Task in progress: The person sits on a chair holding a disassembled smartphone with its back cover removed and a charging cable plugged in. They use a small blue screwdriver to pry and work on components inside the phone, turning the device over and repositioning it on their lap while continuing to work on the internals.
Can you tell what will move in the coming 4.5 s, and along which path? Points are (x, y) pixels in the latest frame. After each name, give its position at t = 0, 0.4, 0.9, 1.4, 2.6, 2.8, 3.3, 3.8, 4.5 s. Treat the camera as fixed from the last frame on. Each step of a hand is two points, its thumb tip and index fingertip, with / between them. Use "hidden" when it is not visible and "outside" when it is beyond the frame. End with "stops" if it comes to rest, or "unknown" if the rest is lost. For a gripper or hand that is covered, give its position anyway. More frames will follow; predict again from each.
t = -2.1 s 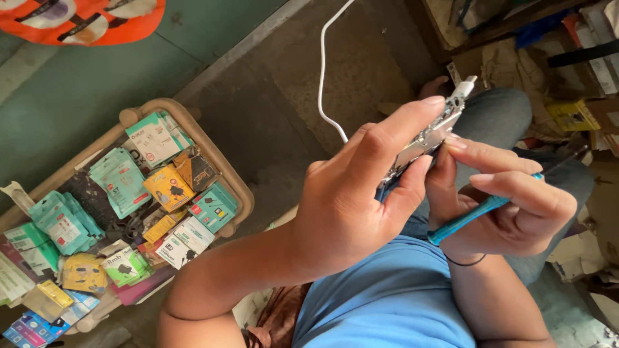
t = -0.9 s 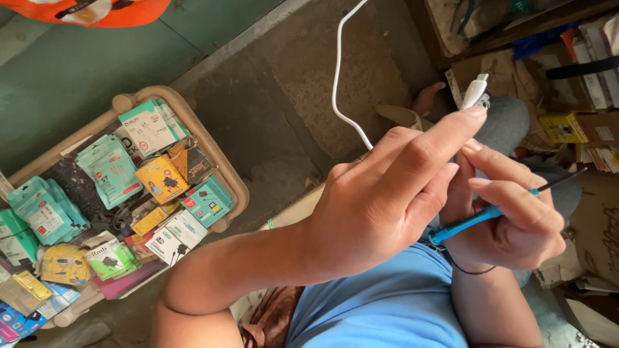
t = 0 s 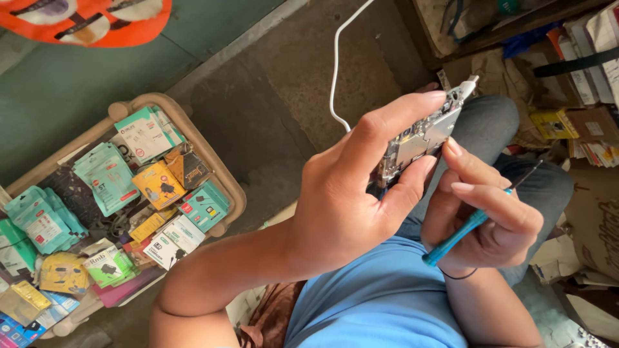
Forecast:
disassembled smartphone: (418, 143) (428, 148) (430, 156) (465, 152) (493, 137) (492, 138) (491, 138) (479, 133) (397, 146)
small blue screwdriver: (478, 218) (481, 228) (508, 226) (528, 227) (510, 242) (507, 243) (503, 241) (475, 245) (422, 227)
white charging cable: (332, 104) (328, 109) (328, 113) (327, 116) (328, 120) (327, 121) (327, 120) (324, 118) (347, 74)
left hand: (424, 161)/(421, 110) (426, 168)/(425, 116) (430, 176)/(427, 126) (425, 182)/(439, 148) (422, 193)/(450, 161) (423, 195)/(450, 159) (429, 198)/(452, 164) (423, 191)/(446, 154) (403, 161)/(388, 99)
right hand: (451, 176)/(479, 186) (442, 186)/(478, 191) (455, 175)/(506, 184) (463, 178)/(532, 197) (460, 185)/(520, 216) (458, 192)/(518, 215) (444, 194)/(513, 212) (429, 194)/(476, 207) (364, 200)/(429, 196)

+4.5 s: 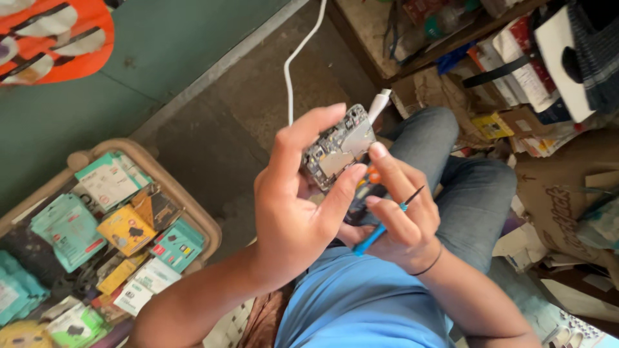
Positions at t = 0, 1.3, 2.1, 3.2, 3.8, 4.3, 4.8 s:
disassembled smartphone: (346, 159) (370, 188) (364, 193) (362, 209) (360, 209) (358, 202) (357, 204)
small blue screwdriver: (381, 230) (403, 249) (475, 266) (440, 266) (433, 273) (449, 268) (437, 274)
white charging cable: (290, 102) (293, 124) (291, 124) (288, 126) (286, 126) (295, 127) (303, 128)
left hand: (352, 172)/(329, 119) (369, 181)/(365, 167) (371, 201)/(357, 186) (377, 209)/(364, 195) (378, 209)/(365, 194) (375, 207)/(362, 192) (375, 214)/(363, 193)
right hand: (328, 213)/(382, 200) (359, 217)/(386, 228) (406, 206)/(488, 229) (390, 221)/(429, 232) (391, 222)/(427, 237) (392, 222)/(422, 241) (394, 225)/(424, 244)

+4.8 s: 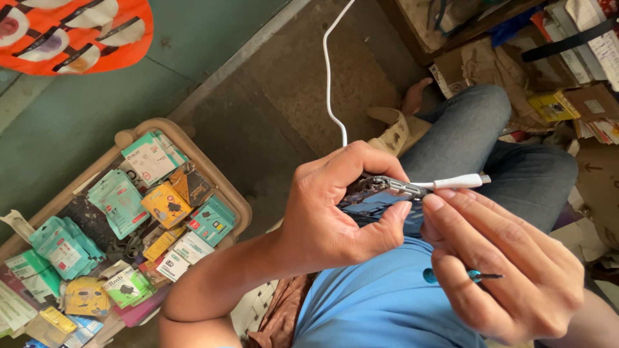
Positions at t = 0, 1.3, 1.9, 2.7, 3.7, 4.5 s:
small blue screwdriver: (470, 276) (446, 283) (444, 284) (440, 283) (436, 286) (499, 240)
left hand: (404, 207)/(392, 184) (410, 211)/(395, 191) (410, 212)/(397, 192) (410, 213)/(396, 193) (409, 208)/(392, 193) (403, 215)/(388, 196)
right hand: (425, 220)/(457, 243) (425, 219)/(443, 245) (423, 221)/(440, 246) (427, 223)/(436, 245) (428, 228)/(437, 247) (428, 217)/(497, 220)

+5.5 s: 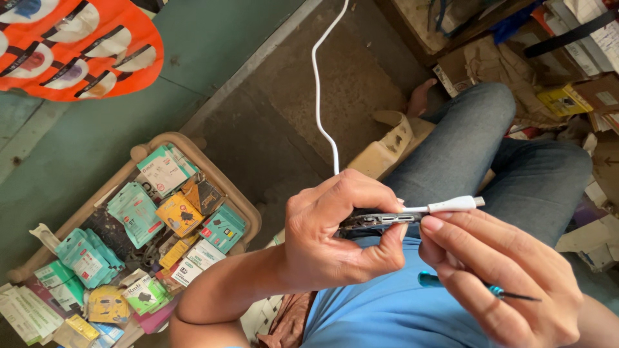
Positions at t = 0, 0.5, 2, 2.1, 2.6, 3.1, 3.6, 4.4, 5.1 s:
disassembled smartphone: (385, 221) (389, 209) (388, 209) (388, 209) (386, 210) (383, 207) (389, 211) (394, 210) (397, 210)
small blue screwdriver: (488, 288) (492, 290) (477, 292) (476, 293) (468, 291) (471, 284) (492, 288) (495, 292) (482, 291)
white charging cable: (319, 124) (335, 127) (331, 127) (332, 127) (328, 126) (328, 126) (332, 128) stops
left hand: (404, 222)/(389, 202) (398, 220)/(394, 204) (414, 223)/(401, 203) (414, 223)/(401, 203) (409, 221)/(398, 202) (408, 220)/(396, 197) (411, 223)/(401, 200) (414, 223)/(407, 204) (422, 222)/(409, 202)
right hand: (421, 244)/(454, 255) (431, 250)/(456, 255) (428, 233)/(454, 251) (427, 235)/(454, 253) (428, 234)/(452, 255) (429, 234)/(457, 248) (429, 240)/(459, 249) (441, 241)/(459, 251) (440, 235)/(459, 253)

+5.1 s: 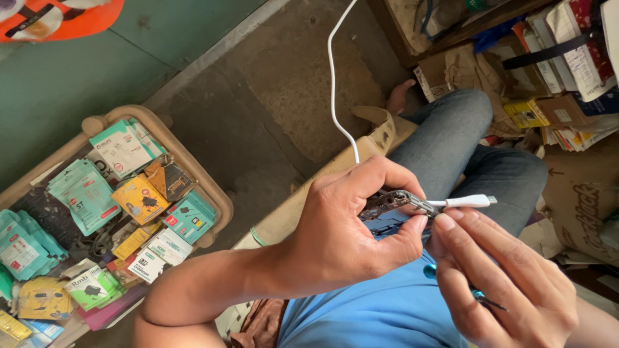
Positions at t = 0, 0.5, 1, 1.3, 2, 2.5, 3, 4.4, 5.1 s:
disassembled smartphone: (395, 209) (390, 208) (389, 200) (387, 201) (403, 225) (396, 257) (390, 270) (374, 291) (374, 280)
small blue screwdriver: (474, 292) (468, 293) (461, 271) (484, 264) (480, 257) (477, 272) (477, 265) (442, 287) (432, 281)
white charging cable: (335, 120) (334, 117) (332, 117) (331, 118) (331, 116) (325, 139) (323, 152) (342, 169) (351, 152)
left hand: (423, 223)/(412, 201) (417, 218)/(410, 196) (416, 214)/(408, 194) (417, 214)/(412, 189) (405, 204)/(408, 152) (402, 224)/(423, 201) (394, 249)/(428, 234) (384, 264)/(413, 257) (379, 240)/(404, 207)
right hand: (434, 236)/(455, 254) (425, 240)/(449, 256) (436, 234)/(453, 230) (428, 227)/(474, 227) (436, 216)/(477, 225) (425, 241)/(476, 249) (432, 240)/(468, 244) (401, 265)/(433, 266) (391, 263)/(419, 264)

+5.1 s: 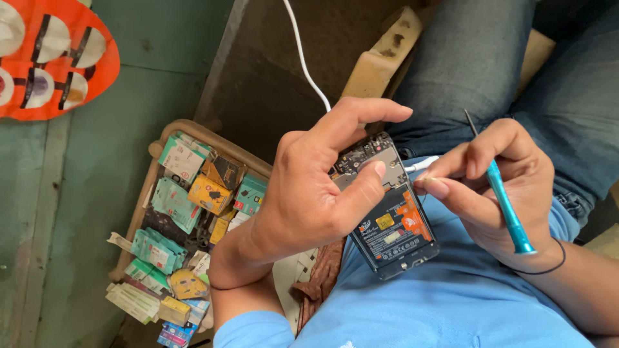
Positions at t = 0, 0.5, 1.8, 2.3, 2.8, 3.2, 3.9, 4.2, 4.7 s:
disassembled smartphone: (385, 207) (379, 213) (390, 205) (409, 198) (410, 199) (408, 202) (406, 199) (394, 211) (392, 217)
small blue screwdriver: (498, 189) (500, 189) (502, 260) (497, 253) (498, 254) (494, 258) (495, 256) (500, 256) (507, 255)
white charging cable: (307, 73) (302, 76) (286, 91) (286, 95) (288, 96) (288, 96) (289, 94) (303, 81) (309, 80)
left hand: (380, 161)/(398, 111) (375, 165)/(394, 108) (390, 190)/(395, 148) (397, 195)/(399, 155) (392, 198)/(397, 160) (394, 200)/(396, 162) (395, 194)/(398, 157) (387, 183)/(393, 133) (388, 177)/(398, 124)
right hand: (440, 183)/(475, 174) (443, 190)/(477, 179) (461, 236)/(484, 207) (446, 225)/(461, 205) (443, 222)/(461, 202) (440, 227)/(458, 209) (438, 223)/(457, 208) (443, 230)/(464, 207) (449, 231)/(468, 203)

